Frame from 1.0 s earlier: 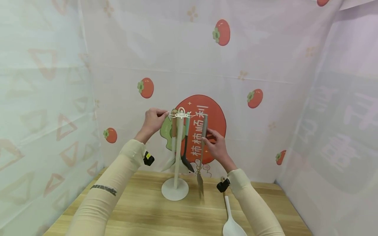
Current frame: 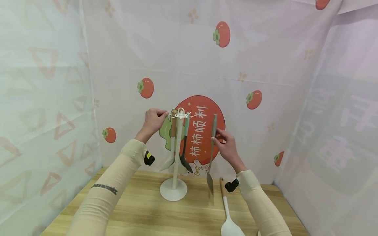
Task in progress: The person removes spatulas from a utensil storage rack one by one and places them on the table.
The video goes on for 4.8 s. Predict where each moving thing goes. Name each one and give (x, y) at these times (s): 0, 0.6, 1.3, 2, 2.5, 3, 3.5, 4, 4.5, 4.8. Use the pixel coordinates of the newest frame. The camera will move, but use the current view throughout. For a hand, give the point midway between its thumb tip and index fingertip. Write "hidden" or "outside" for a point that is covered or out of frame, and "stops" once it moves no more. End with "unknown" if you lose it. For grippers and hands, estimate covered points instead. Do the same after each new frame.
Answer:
stainless steel spatula: (211, 154) (224, 156) (237, 159) (248, 162) (259, 165) (269, 171) (275, 179) (281, 186) (283, 189) (283, 191)
right hand: (211, 133) (226, 133) (240, 138) (249, 139) (259, 140) (266, 145) (270, 151) (273, 159) (275, 162) (275, 164)

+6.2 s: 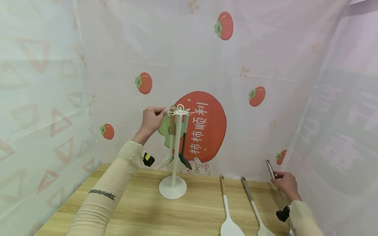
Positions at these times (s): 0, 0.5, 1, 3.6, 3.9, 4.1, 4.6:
stainless steel spatula: (282, 199) (280, 199) (279, 200) hidden (273, 198) stops
right hand: (271, 177) (270, 180) (269, 185) unknown

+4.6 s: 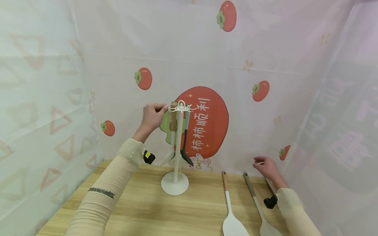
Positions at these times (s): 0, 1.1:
right hand: (252, 162) (207, 123)

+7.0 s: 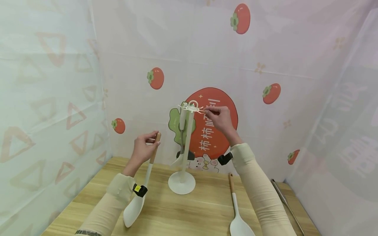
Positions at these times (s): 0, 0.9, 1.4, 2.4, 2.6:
white spatula with wooden handle: (146, 180) (148, 178) (146, 181) (145, 197) (146, 199)
left hand: (156, 137) (159, 138) (159, 144) (159, 159) (160, 162)

